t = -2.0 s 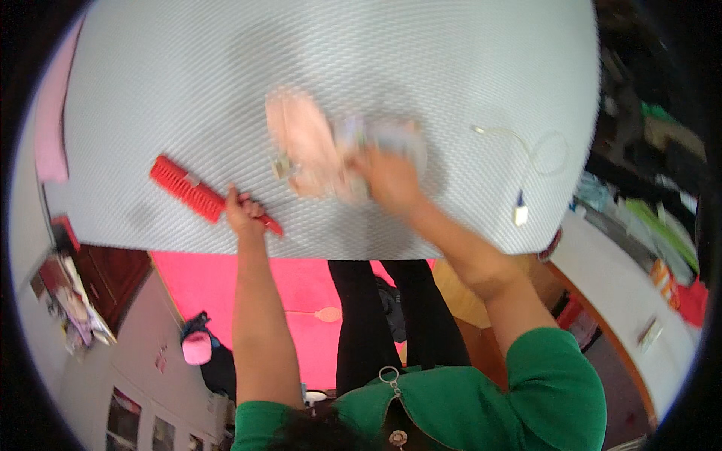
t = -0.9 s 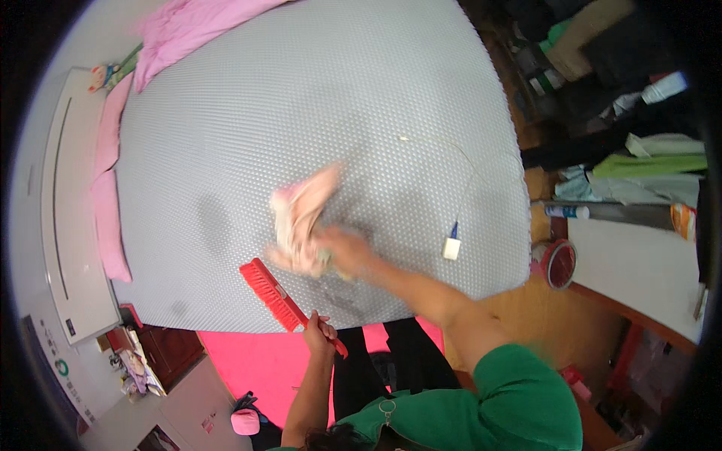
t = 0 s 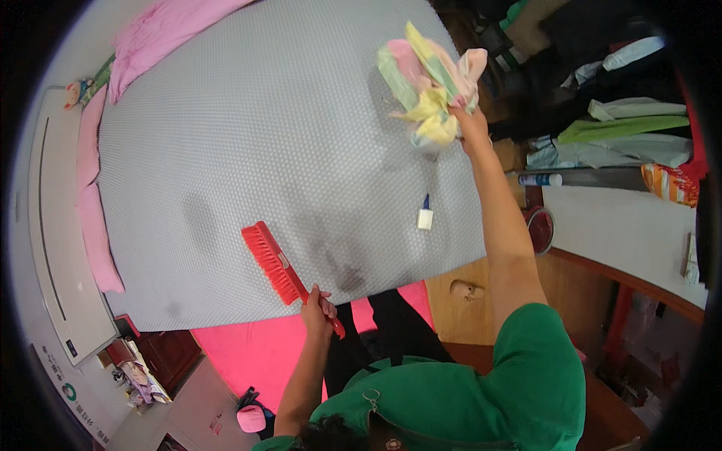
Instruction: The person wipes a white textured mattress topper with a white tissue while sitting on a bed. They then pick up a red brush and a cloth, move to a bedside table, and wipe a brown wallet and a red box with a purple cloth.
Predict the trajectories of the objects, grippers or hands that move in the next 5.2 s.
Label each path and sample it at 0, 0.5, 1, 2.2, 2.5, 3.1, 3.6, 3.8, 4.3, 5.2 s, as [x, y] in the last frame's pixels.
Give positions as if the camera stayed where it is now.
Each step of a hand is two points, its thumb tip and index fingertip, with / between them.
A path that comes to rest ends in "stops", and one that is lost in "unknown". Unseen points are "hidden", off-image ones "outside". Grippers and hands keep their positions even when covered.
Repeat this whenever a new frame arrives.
red bed brush: [285, 276] [284, 296] [286, 300] [253, 344] [261, 357] [265, 377] [239, 391] [231, 398] [202, 399] [182, 396]
pastel multicolored cloth: [431, 88] [403, 191] [385, 177] [304, 288] [311, 283] [344, 219] [308, 257] stops
crumpled white tissue: hidden hidden hidden hidden hidden hidden [326, 264] [251, 329] [185, 363] [151, 358]
left hand: [313, 285]/[325, 296] [306, 309]/[316, 320] [307, 313]/[318, 324] [268, 349]/[276, 353] [278, 361]/[287, 364] [280, 382]/[290, 384] [251, 393]/[258, 395] [237, 397]/[241, 396] [201, 396]/[203, 392] [181, 396]/[180, 391]
right hand: [449, 106]/[452, 97] [408, 205]/[415, 189] [401, 194]/[410, 183] [337, 273]/[338, 254] [347, 263]/[347, 246] [369, 195]/[378, 182] [312, 258]/[318, 257] [242, 329]/[242, 323] [180, 367]/[186, 364] [152, 362]/[153, 358]

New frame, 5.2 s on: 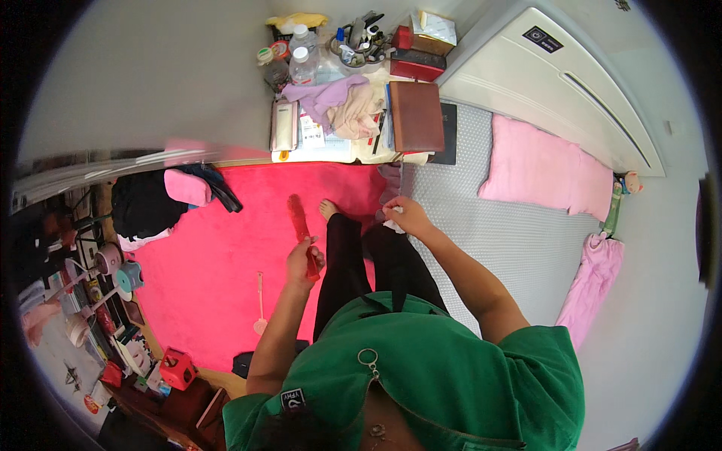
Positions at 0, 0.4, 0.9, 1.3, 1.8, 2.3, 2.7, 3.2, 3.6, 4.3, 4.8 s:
red bed brush: [302, 231] [313, 216] [328, 214] [333, 232] [367, 281] [372, 270] [330, 252] [282, 207] stops
crumpled white tissue: [394, 222] [407, 192] [399, 165] [410, 185] [428, 188] [417, 191] [414, 189] [436, 144] [412, 130] [392, 112] [403, 162]
left hand: [306, 237]/[316, 237] [317, 215]/[327, 211] [327, 210]/[336, 204] [364, 237]/[358, 229] [398, 287]/[394, 284] [375, 270]/[376, 269] [338, 253]/[340, 252] [352, 196]/[339, 192] [413, 161]/[412, 147] [412, 163]/[412, 147] [392, 154]/[383, 141]
right hand: [384, 212]/[386, 210] [396, 186]/[397, 185] [387, 164]/[387, 163] [402, 189]/[398, 188] [420, 192]/[416, 192] [408, 196]/[405, 196] [407, 194]/[403, 192] [430, 148]/[425, 139] [423, 128]/[414, 130] [395, 110]/[392, 106] [418, 162]/[400, 152]

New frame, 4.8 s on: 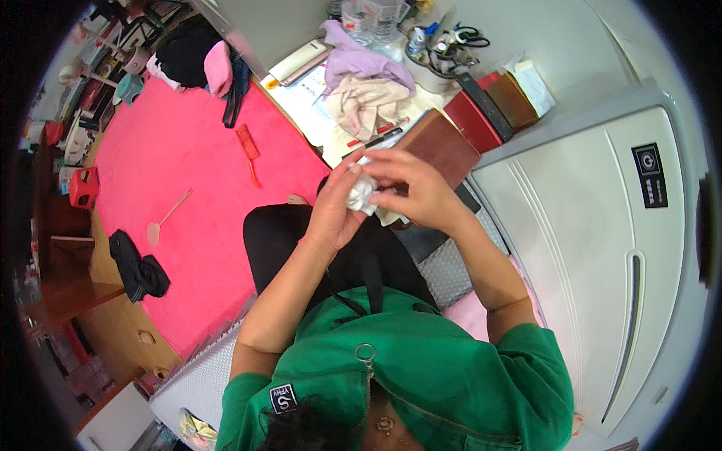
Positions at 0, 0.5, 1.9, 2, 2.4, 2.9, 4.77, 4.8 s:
crumpled white tissue: [361, 189] [319, 204] [305, 267] [310, 264] [301, 275] [298, 267] [400, 276] [401, 276]
purple and cream cloth bundle: [364, 86] [357, 79] [318, 224] [323, 219] [310, 228] [316, 224] [434, 232] [432, 227]
small silver tube: hidden hidden [367, 101] [377, 83] [324, 81] [487, 131] [492, 280] [492, 280]
white lotion tube: hidden [322, 76] [322, 76] [322, 76] [317, 82] [450, 115] [448, 286] [448, 286]
left hand: [358, 168]/[367, 152] [314, 180]/[323, 174] [296, 234]/[311, 230] [300, 230]/[315, 227] [287, 241]/[304, 236] [284, 230]/[304, 233] [404, 255]/[407, 246] [404, 255]/[407, 245]
right hand: [376, 203]/[368, 172] [368, 90]/[370, 50] [394, 99]/[388, 93] [395, 93]/[390, 86] [341, 72]/[337, 69] [469, 140]/[468, 123] [432, 240]/[428, 221] [433, 240]/[428, 220]

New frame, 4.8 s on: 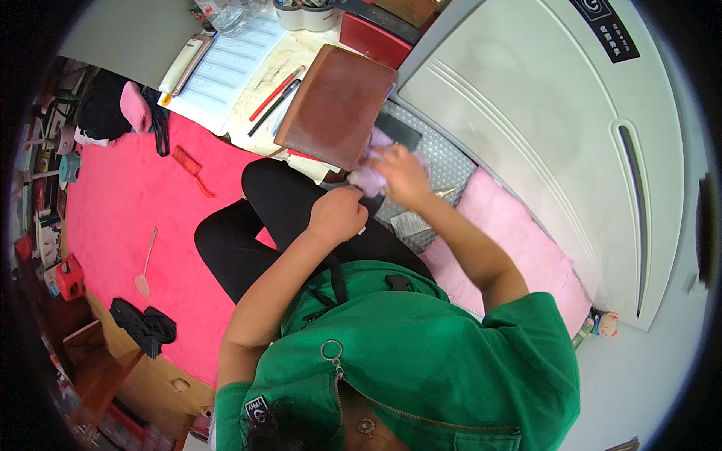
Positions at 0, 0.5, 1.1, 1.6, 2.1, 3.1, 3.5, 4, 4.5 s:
crumpled white tissue: [362, 230] [333, 234] [356, 215] hidden hidden [301, 177] [317, 161] [346, 166] [274, 219]
purple and cream cloth bundle: [378, 167] [379, 181] [428, 130] [337, 80] [308, 115] [317, 132] [360, 74] [365, 69] [413, 99]
brown leather notebook: [336, 106] [336, 106] [336, 106] [336, 106] [336, 106] [336, 106] [332, 112] [350, 115] [295, 141]
left hand: [356, 206]/[357, 195] [331, 205]/[336, 191] [346, 187]/[353, 165] [327, 194]/[334, 160] [330, 193]/[336, 162] [277, 145]/[293, 137] [297, 143]/[292, 135] [343, 130]/[344, 129] [268, 185]/[273, 182]
right hand: [384, 180]/[370, 161] [392, 204]/[374, 184] [432, 158]/[435, 125] [361, 108]/[333, 82] [332, 131]/[302, 117] [334, 129]/[298, 118] [376, 90]/[360, 56] [382, 86]/[372, 54] [412, 102]/[421, 78]

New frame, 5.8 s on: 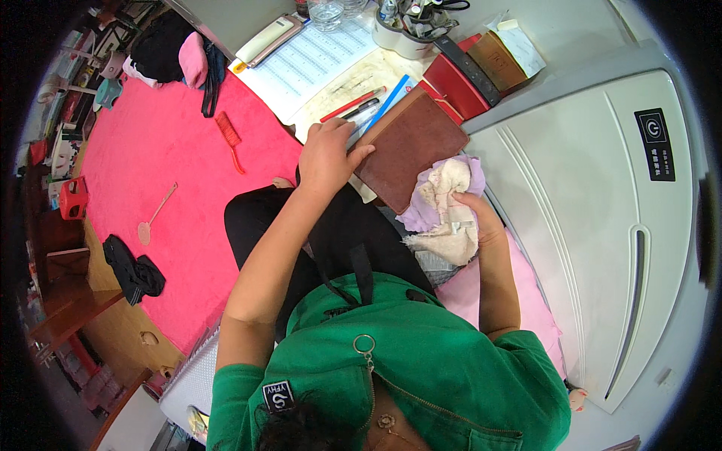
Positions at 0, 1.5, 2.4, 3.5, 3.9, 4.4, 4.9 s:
purple and cream cloth bundle: [446, 206] [461, 149] [457, 149] [452, 193] [444, 205] [434, 125] [368, 81]
brown leather notebook: [408, 147] [392, 141] stops
red pen: [351, 105] [351, 105] [351, 105] [364, 102] [369, 102] [359, 115] [351, 121]
black pen: [359, 109] [359, 109] [359, 109] [359, 109] [367, 109] [360, 119] [352, 135]
left hand: [371, 149]/[350, 125] [367, 209]/[363, 143] [372, 193]/[335, 145] [371, 77]/[377, 68] [351, 125]/[347, 112] [344, 133]/[352, 121] [331, 165]/[342, 136]
right hand: [455, 193]/[441, 186] [469, 158]/[461, 124] [464, 145]/[458, 123] [462, 195]/[460, 165] [458, 217]/[451, 179] [458, 140]/[461, 84] [358, 86]/[356, 78]

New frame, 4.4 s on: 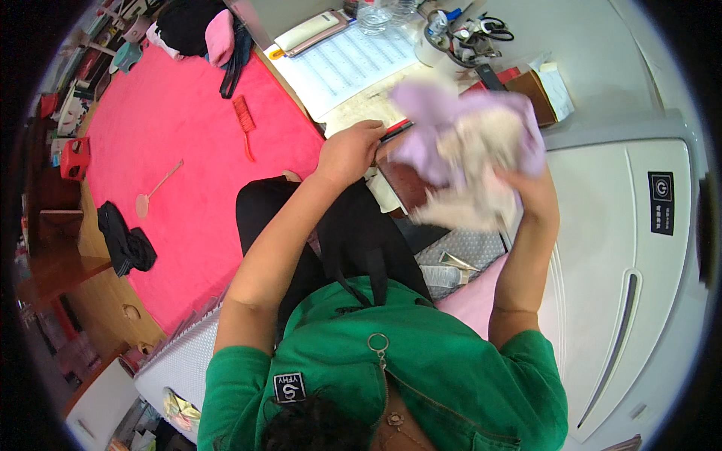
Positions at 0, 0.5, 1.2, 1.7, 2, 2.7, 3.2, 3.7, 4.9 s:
purple and cream cloth bundle: [468, 152] [403, 94] [388, 60] [329, 71] [339, 67] [358, 67] [345, 70] [368, 72] [339, 98]
black pen: [396, 132] [379, 144] stops
left hand: [375, 142]/[384, 130] [355, 170]/[370, 143] [329, 150]/[338, 122] [331, 156]/[340, 130] [343, 165]/[355, 143] [291, 187]/[305, 166] [261, 187]/[269, 164] [313, 149]/[328, 128] [318, 145]/[329, 130]
right hand: [489, 170]/[498, 118] [393, 97]/[392, 88] [388, 64]/[385, 48] [346, 77]/[329, 56] [337, 77]/[326, 65] [357, 68]/[350, 55] [357, 75]/[337, 53] [371, 79]/[364, 64] [344, 112]/[342, 99]

